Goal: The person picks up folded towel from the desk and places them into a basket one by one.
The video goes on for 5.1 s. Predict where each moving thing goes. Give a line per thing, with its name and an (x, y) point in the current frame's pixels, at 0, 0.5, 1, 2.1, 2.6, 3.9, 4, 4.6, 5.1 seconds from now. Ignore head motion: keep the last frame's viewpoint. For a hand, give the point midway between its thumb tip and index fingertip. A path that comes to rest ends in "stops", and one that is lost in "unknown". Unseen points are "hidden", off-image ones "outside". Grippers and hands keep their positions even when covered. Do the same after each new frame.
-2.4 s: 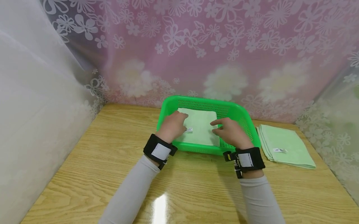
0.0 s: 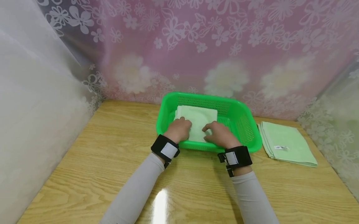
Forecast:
folded light green towel: (287, 143) (287, 143) (287, 143) (287, 143) (287, 143) (287, 143) (285, 140) (285, 159) (276, 191)
left hand: (190, 131) (190, 131) (190, 131) (189, 119) (210, 125) unknown
right hand: (205, 135) (205, 135) (205, 135) (211, 124) (232, 121) (299, 150) (299, 150) (299, 170) (291, 198)

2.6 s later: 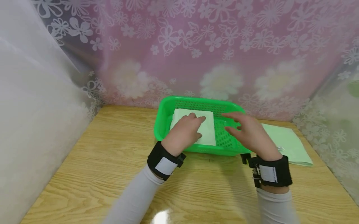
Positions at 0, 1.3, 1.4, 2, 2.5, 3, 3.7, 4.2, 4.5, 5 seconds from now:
folded light green towel: (287, 143) (287, 143) (278, 141) (278, 159) (268, 190) (219, 197) (189, 194) (189, 190) (189, 190) (187, 193)
right hand: (226, 122) (294, 150) (294, 150) (294, 169) (286, 197) (235, 203) (208, 191) (208, 185) stops

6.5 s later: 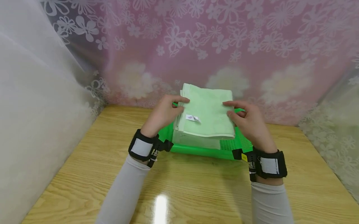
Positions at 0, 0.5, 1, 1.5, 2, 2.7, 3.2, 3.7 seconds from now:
folded light green towel: (206, 111) (200, 123) (199, 126) stops
left hand: (190, 105) (188, 116) (188, 121) (189, 121) (189, 122) (186, 120) (197, 124) (195, 132)
right hand: (226, 108) (216, 117) (214, 121) (213, 123) (212, 126) (219, 125) (208, 123) (208, 131)

